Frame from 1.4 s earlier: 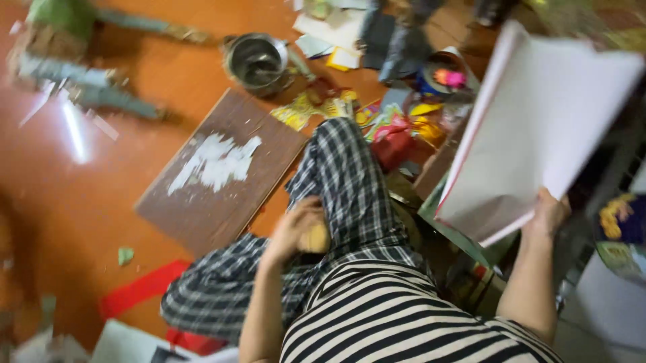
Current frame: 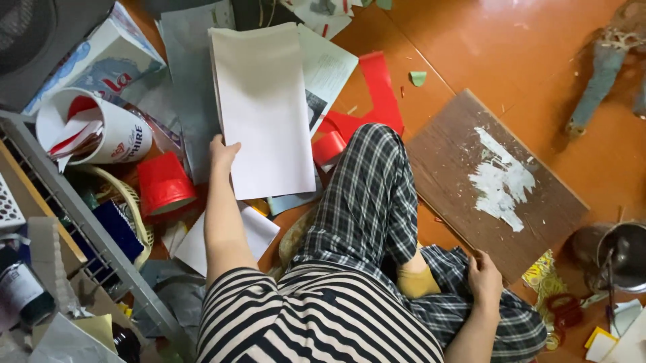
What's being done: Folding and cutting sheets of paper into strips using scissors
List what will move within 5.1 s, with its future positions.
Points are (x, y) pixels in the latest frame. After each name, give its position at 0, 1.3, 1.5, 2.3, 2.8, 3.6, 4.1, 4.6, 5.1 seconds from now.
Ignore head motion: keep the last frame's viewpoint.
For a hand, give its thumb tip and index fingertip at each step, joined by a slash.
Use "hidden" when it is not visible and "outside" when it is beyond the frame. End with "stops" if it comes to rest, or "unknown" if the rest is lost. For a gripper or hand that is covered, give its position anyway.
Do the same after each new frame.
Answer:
folded red-and-white paper sheet: (262, 111) (387, 213) (392, 220) (399, 224) (403, 230) (485, 89) (612, 155) outside (593, 217)
left hand: (242, 143)/(226, 134) (412, 179)/(427, 159) (468, 184)/(485, 168) (474, 182)/(475, 178) (488, 186)/(493, 183) unknown
right hand: (470, 258)/(475, 250) (473, 213)/(497, 197) (473, 215)/(499, 199) (483, 201)/(515, 185) (501, 193)/(502, 194) outside outside outside outside

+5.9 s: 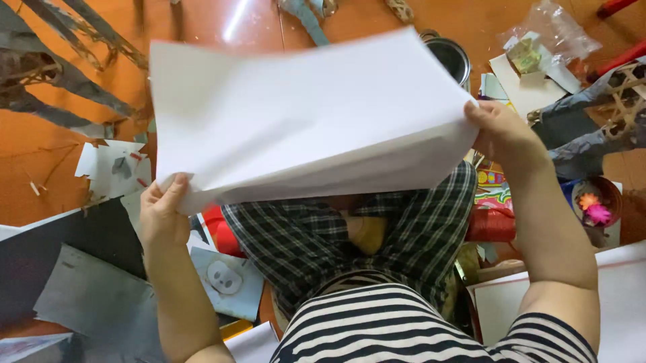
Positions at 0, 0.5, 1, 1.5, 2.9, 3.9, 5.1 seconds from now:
folded red-and-white paper sheet: (308, 121) (300, 90) (108, 73) (265, 120) (270, 128) (286, 137) (269, 121)
left hand: (177, 180)/(183, 176) (120, 106)/(125, 117) (15, 126)/(20, 133) (231, 208)/(231, 212) (228, 215)/(222, 218) (289, 211)/(274, 192) (287, 207)/(272, 184)

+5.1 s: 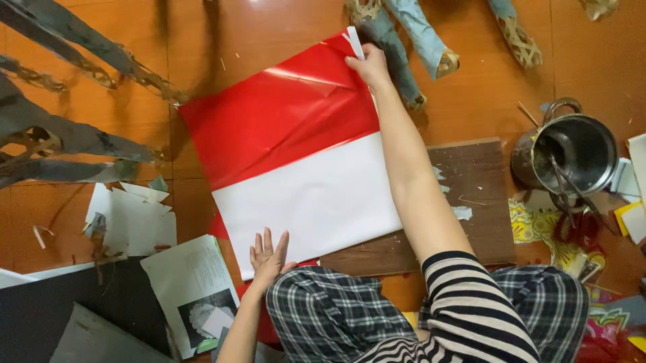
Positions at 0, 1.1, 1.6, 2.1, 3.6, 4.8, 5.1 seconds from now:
folded red-and-white paper sheet: (291, 161) (318, 201) (321, 208) (321, 209) (310, 205) (299, 231) (362, 269)
left hand: (301, 261)/(286, 231) (274, 258)/(266, 245) (246, 269)/(250, 272) (253, 270)/(254, 278) (269, 201)/(256, 177) (325, 229)/(317, 227) (289, 296)/(292, 290)
right hand: (348, 61)/(353, 52) (411, 212)/(408, 209) (418, 219)/(418, 215) (418, 219)/(421, 216) (338, 172)/(344, 145) (329, 219)/(324, 202) (380, 271)/(386, 264)

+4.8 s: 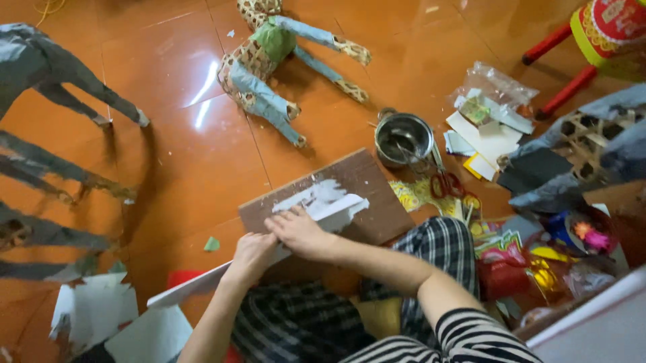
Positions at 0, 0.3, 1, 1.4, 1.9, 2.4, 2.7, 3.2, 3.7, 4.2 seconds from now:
folded red-and-white paper sheet: (257, 252) (310, 259) (324, 242) (312, 207) (312, 185) (311, 221) (337, 228) (337, 227) (333, 229) (343, 226)
left hand: (280, 246)/(273, 246) (254, 299)/(256, 293) (264, 313)/(242, 284) (304, 263)/(303, 258) (289, 239)/(286, 230) (260, 290)/(246, 278) (280, 269)/(269, 258) (277, 266)/(270, 266) (275, 265)/(266, 266) (278, 255)/(269, 257)
right hand: (279, 236)/(267, 220) (326, 257)/(331, 252) (425, 249)/(422, 254) (395, 212)/(388, 208) (358, 217)/(352, 202) (325, 250)/(326, 245) (347, 255)/(343, 254) (375, 231)/(373, 231) (396, 200)/(399, 193) (418, 220)/(421, 211)

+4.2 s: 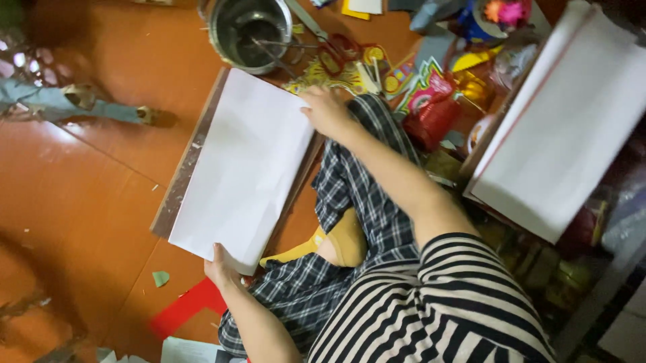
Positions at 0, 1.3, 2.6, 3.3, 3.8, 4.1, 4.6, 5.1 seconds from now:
folded red-and-white paper sheet: (244, 169) (243, 159) (244, 169) (252, 153) (255, 148) (257, 148) (249, 150) (247, 158)
black-handled pinking shears: hidden (430, 174) (442, 150) (331, 178) (290, 249) (280, 245) (279, 248) (273, 243)
shiny dark red spool: (432, 123) (465, 90) (485, 113) stops
left hand: (213, 238)/(208, 244) (216, 241)/(218, 240) (228, 241)/(219, 243) (252, 231)/(233, 234) (256, 228)/(238, 234) (257, 230)/(237, 235) (252, 233)/(235, 236) (241, 230)/(217, 235)
right hand: (305, 109)/(302, 98) (451, 83)/(487, 66) (441, 166)/(440, 150) (339, 197)/(334, 185) (280, 256)/(289, 256) (269, 251)/(282, 253) (272, 260)/(278, 256) (266, 260)/(274, 254)

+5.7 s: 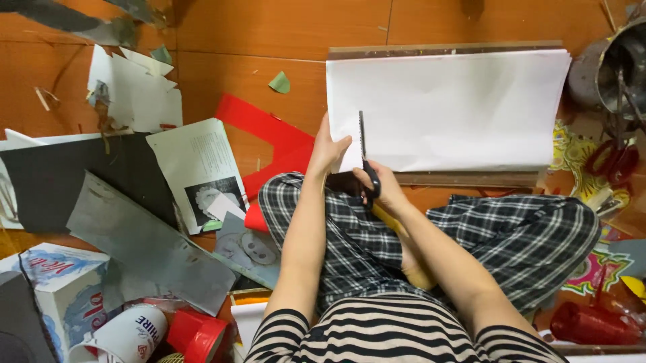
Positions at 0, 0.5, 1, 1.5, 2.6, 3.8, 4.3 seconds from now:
folded red-and-white paper sheet: (444, 113) (447, 112) (449, 116) (460, 110) (458, 109) (457, 121) (454, 121)
black-handled pinking shears: (367, 163) (365, 139) (365, 120) (364, 108) (403, 215) (393, 188) (389, 178)
white paper strip with zigzag edge: hidden hidden hidden (336, 121) (261, 136) stops
left hand: (354, 141)/(332, 108) (354, 140)/(334, 107) (356, 140)/(338, 106) (352, 138)/(329, 106) (366, 145)/(358, 137) (380, 164)/(358, 136) (374, 158)/(352, 125)
right hand: (353, 165)/(358, 172) (343, 149)/(359, 119) (344, 130)/(363, 98) (344, 122)/(362, 89) (401, 206)/(402, 188) (378, 196)/(389, 172) (375, 186)/(387, 163)

